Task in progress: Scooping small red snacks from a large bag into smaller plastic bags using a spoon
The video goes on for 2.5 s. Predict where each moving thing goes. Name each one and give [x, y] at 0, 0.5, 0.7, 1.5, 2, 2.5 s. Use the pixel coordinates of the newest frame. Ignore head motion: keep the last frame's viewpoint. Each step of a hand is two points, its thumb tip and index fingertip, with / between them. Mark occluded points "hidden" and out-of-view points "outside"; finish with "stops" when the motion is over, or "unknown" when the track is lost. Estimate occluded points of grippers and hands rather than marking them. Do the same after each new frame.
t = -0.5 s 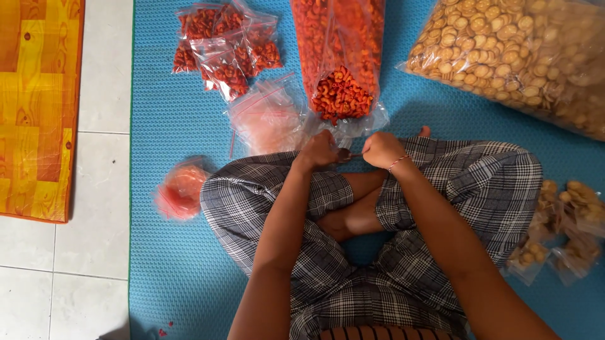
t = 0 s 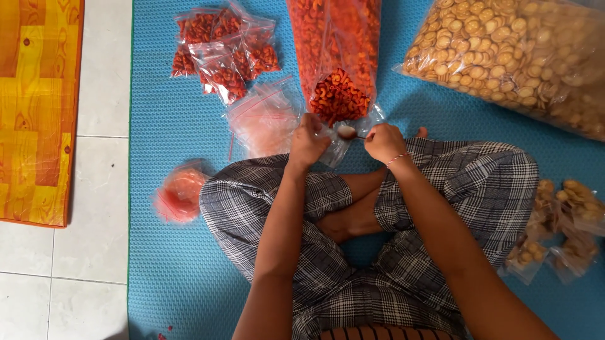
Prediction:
metal spoon: [359, 136] [346, 134] [349, 132] [349, 135] [353, 122] [361, 112]
right hand: [367, 137]/[365, 139] [355, 138]/[352, 135] [356, 137]/[353, 135] [361, 140]/[357, 135] [369, 129]/[369, 123] [373, 113]/[372, 110]

